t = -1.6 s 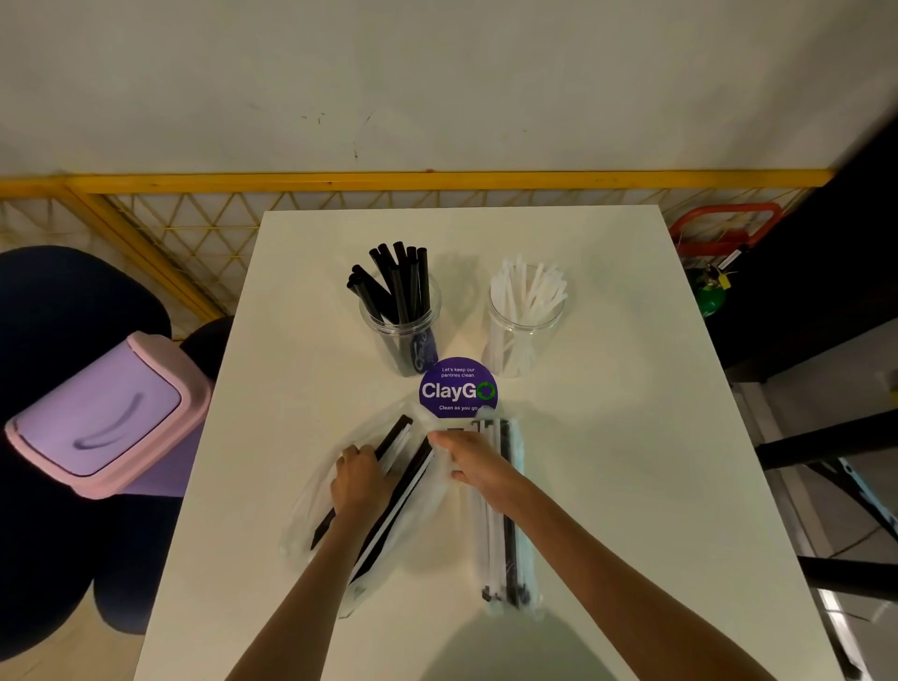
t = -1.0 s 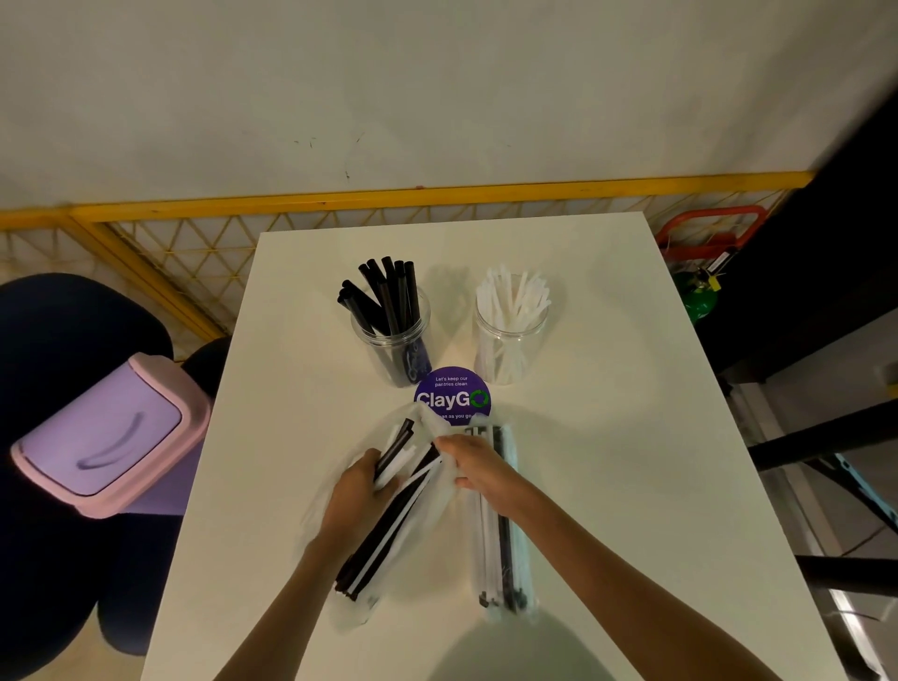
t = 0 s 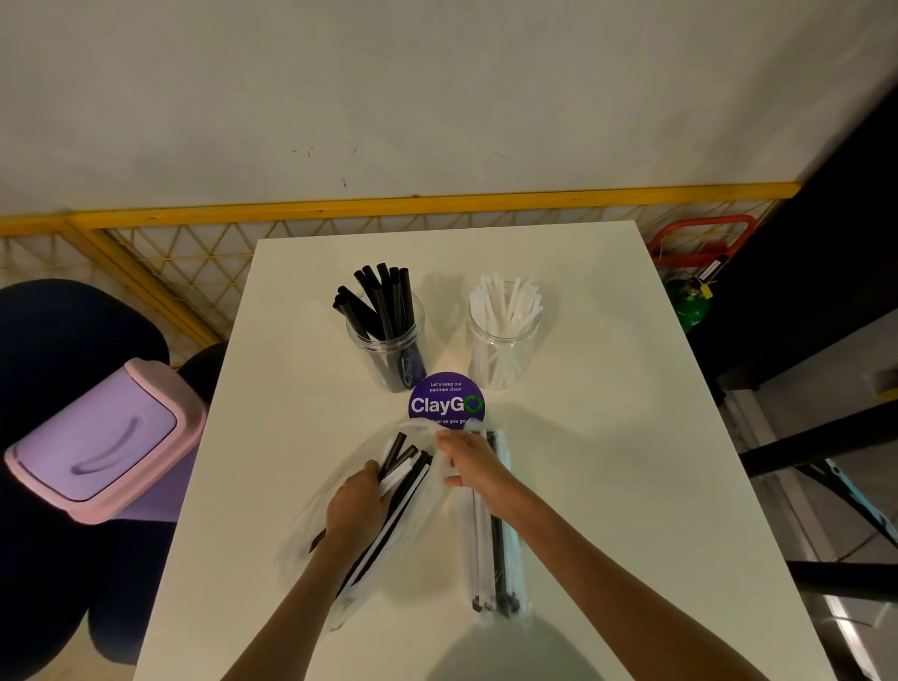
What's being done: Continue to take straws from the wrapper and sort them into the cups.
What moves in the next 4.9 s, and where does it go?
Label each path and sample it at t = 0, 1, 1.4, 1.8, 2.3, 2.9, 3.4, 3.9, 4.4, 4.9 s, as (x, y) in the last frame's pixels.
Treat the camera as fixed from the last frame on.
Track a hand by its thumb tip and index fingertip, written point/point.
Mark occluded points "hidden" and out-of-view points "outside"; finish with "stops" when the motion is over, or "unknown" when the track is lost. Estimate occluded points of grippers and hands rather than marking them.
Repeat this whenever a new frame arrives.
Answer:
clear plastic straw wrapper: (376, 520) (376, 527) (387, 539) (387, 544) stops
bunch of black and white straws: (365, 494) (353, 500) (357, 518) (354, 516) (348, 489) (394, 440) (459, 432) (518, 409) (560, 399) (575, 377)
few white straws: hidden hidden hidden hidden hidden hidden hidden hidden (511, 376) (498, 252)
left hand: (386, 481)/(379, 472) (376, 482)/(375, 478) (385, 497)/(384, 506) (383, 500)/(389, 498) (369, 458)/(375, 463) (418, 386)/(422, 402) (477, 370)/(481, 381) (510, 343)/(497, 348) (510, 333)/(512, 335) (493, 205)/(464, 150)
right hand: (438, 438)/(434, 441) (434, 449)/(433, 432) (435, 442)/(423, 444) (411, 459)/(402, 451) (426, 443)/(415, 427) (421, 401)/(390, 440) (439, 429)/(433, 454) (497, 410)/(486, 421) (538, 398)/(524, 412) (551, 371)/(550, 384)

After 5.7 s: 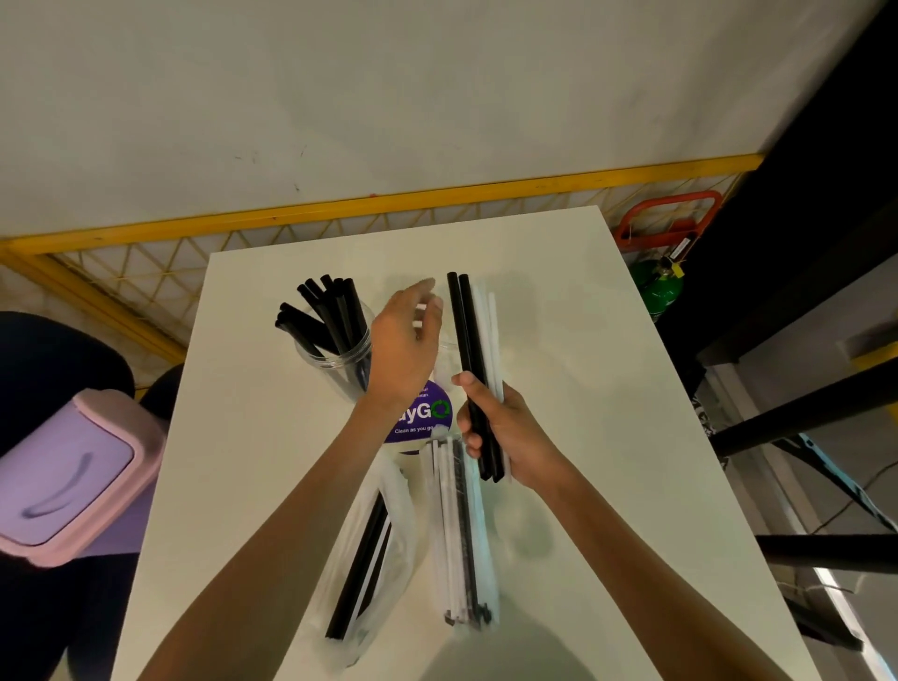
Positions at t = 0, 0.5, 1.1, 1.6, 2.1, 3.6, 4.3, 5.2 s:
bunch of black and white straws: (478, 379) (426, 400) (410, 392) (407, 396) (407, 400) (433, 390) (495, 389) (516, 379)
black straw: hidden (361, 363) (301, 302) hidden hidden hidden hidden hidden
black straw: hidden (418, 400) (403, 390) (398, 398) (365, 378) hidden hidden hidden
left hand: (432, 295)/(430, 277) (336, 318)/(319, 304) (301, 292)/(275, 249) (313, 323)/(304, 292) (346, 335)/(325, 309) (405, 323)/(410, 328) (438, 301)/(439, 305) (453, 299)/(458, 271)
right hand: (458, 373)/(451, 389) (397, 393)/(387, 415) (403, 371)/(378, 399) (393, 383)/(388, 421) (386, 388)/(380, 423) (419, 372)/(393, 392) (475, 366)/(445, 385) (508, 363)/(473, 380)

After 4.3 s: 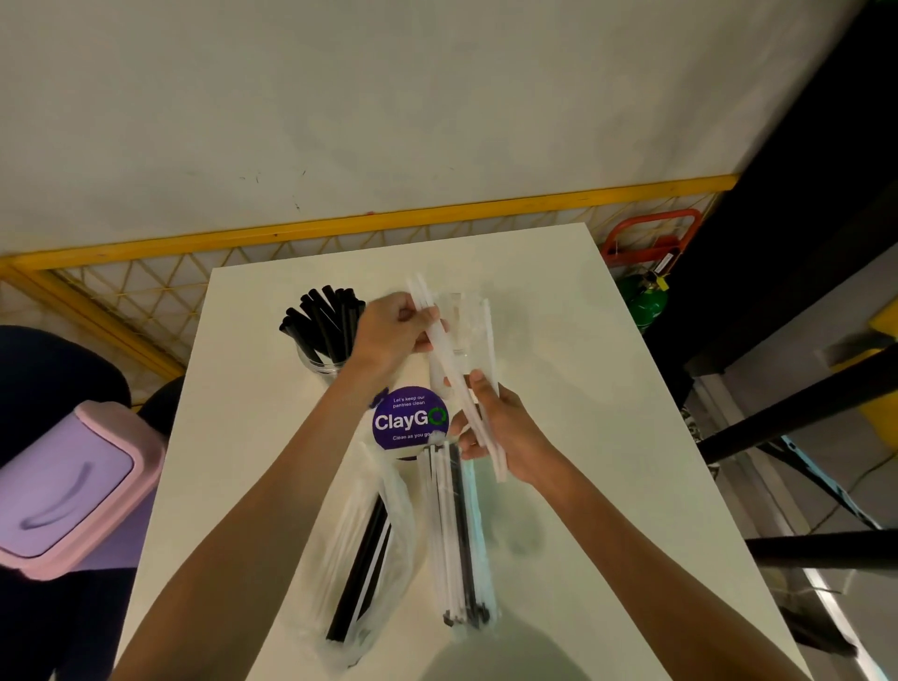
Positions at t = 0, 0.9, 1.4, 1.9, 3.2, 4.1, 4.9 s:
bunch of black and white straws: (488, 390) (508, 381) (498, 378) (501, 381) (486, 379) (443, 277) hidden
left hand: (434, 309)/(435, 313) (447, 307)/(452, 281) (446, 299)/(447, 277) (434, 275)/(424, 261) (458, 302)/(454, 286) (444, 264)/(438, 211) (419, 335)/(420, 298)
right hand: (470, 369)/(441, 387) (500, 366)/(468, 383) (489, 362)/(455, 377) (489, 368)/(455, 377) (484, 361)/(463, 380) (490, 352)/(455, 373) (462, 390)/(438, 407)

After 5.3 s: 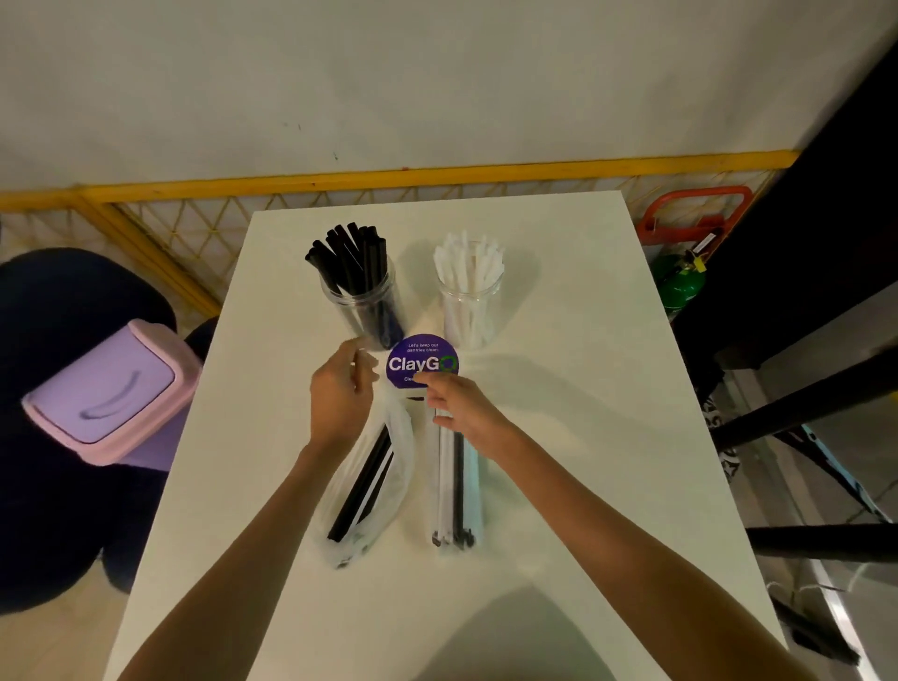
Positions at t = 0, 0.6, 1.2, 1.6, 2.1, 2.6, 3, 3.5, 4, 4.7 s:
clear plastic straw wrapper: (368, 480) (356, 474) (344, 477) (347, 484) (347, 481) (347, 480) (350, 482) (346, 477) (347, 484) (353, 482)
bunch of white straws with one black straw: hidden hidden hidden hidden hidden (327, 435) (333, 439) (315, 430) (355, 437) (348, 448)
left hand: (356, 353)/(366, 339) (353, 448)/(346, 431) (338, 440)/(350, 437) (368, 435)/(354, 418) (341, 441)/(334, 436) (338, 434)/(326, 451) (348, 446)/(333, 452) (318, 433)/(316, 440) (370, 437)/(353, 447) (359, 438)/(347, 446)
right hand: (419, 378)/(416, 380) (378, 401)/(397, 385) (386, 394)/(379, 402) (381, 419)/(380, 416) (395, 408)/(382, 401) (386, 407)/(380, 407) (379, 413)/(379, 418) (382, 399)/(382, 413) (373, 390)/(387, 379) (405, 420)/(400, 397)

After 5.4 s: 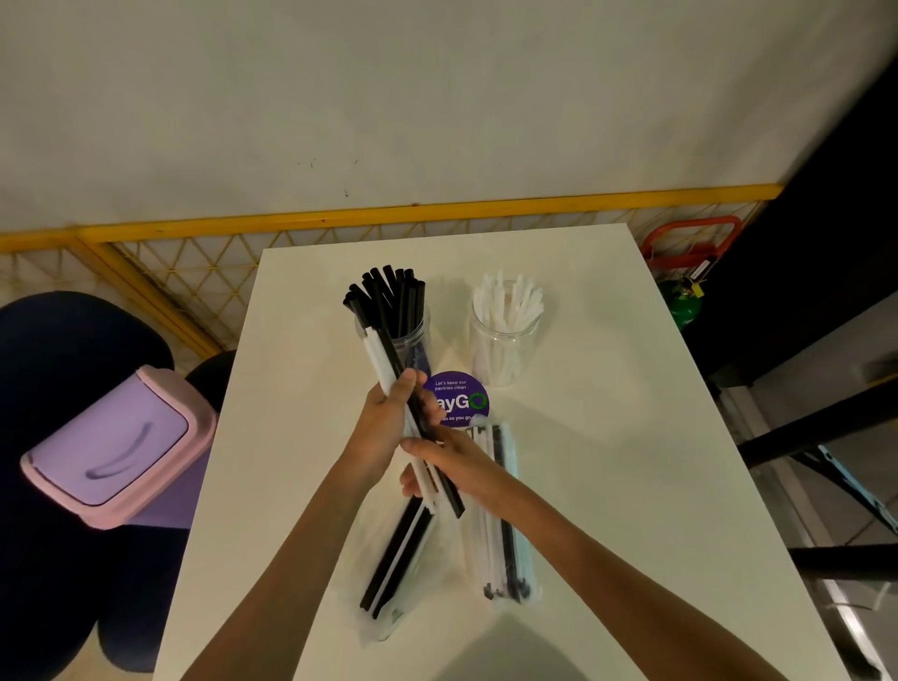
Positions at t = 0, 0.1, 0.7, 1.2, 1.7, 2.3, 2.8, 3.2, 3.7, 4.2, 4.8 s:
bunch of white straws with one black straw: (408, 414) (414, 399) (490, 380) (539, 373) (586, 360) (570, 349) (546, 346) (560, 348) (556, 353) (545, 352) (428, 300)
few white straws: hidden hidden hidden (511, 347) (503, 211) hidden hidden hidden hidden hidden hidden
few white straws: hidden hidden hidden hidden (571, 322) (553, 330) (525, 330) (490, 230) (521, 284) hidden hidden
left hand: (410, 369)/(428, 381) (422, 365)/(434, 380) (477, 345)/(467, 354) (512, 324)/(513, 331) (502, 176)/(461, 114) (507, 306)/(511, 285) (521, 296)/(517, 284) (479, 195)/(446, 149) (520, 268)/(527, 233) (525, 295)/(515, 270) (406, 243)/(378, 201)
right hand: (399, 440)/(398, 441) (409, 447)/(413, 438) (488, 400)/(481, 411) (531, 379)/(524, 403) (566, 360)/(561, 382) (563, 351)/(545, 369) (537, 353)/(521, 366) (550, 350)/(529, 356) (548, 353)/(527, 356) (539, 352)/(516, 357) (447, 365)/(439, 373)

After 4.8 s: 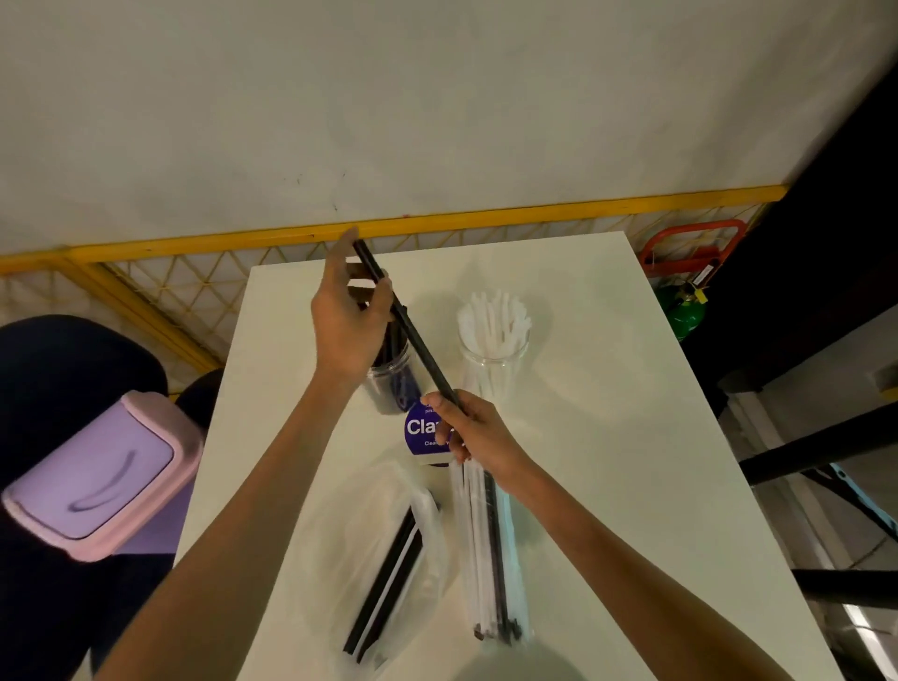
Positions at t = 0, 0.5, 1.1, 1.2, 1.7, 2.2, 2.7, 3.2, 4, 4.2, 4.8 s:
clear plastic straw wrapper: (376, 564) (376, 564) (376, 564) (376, 564) (371, 551) (361, 547) (347, 548) (340, 548) (361, 566) (353, 584) (353, 584)
bunch of white straws with one black straw: (408, 331) (343, 294) hidden hidden hidden hidden hidden hidden hidden hidden hidden
bunch of black and white straws: hidden hidden hidden hidden (393, 559) (374, 560) (362, 560) (358, 547) (334, 503) (352, 465) (444, 444)
left hand: (383, 273)/(353, 229) (343, 287)/(328, 240) (373, 332)/(372, 302) (366, 337)/(363, 305) (397, 553)/(392, 528) (392, 569)/(382, 541) (389, 597)/(373, 565) (392, 535)/(376, 518) (356, 456)/(355, 476) (369, 407)/(371, 438) (466, 389)/(473, 422)
right hand: (430, 398)/(423, 405) (412, 409)/(404, 412) (418, 429)/(414, 429) (419, 438)/(415, 433) (413, 505)/(419, 483) (402, 518)/(399, 527) (399, 509)/(402, 520) (405, 500)/(406, 507) (402, 477)/(400, 463) (384, 452)/(368, 471) (423, 459)/(428, 478)

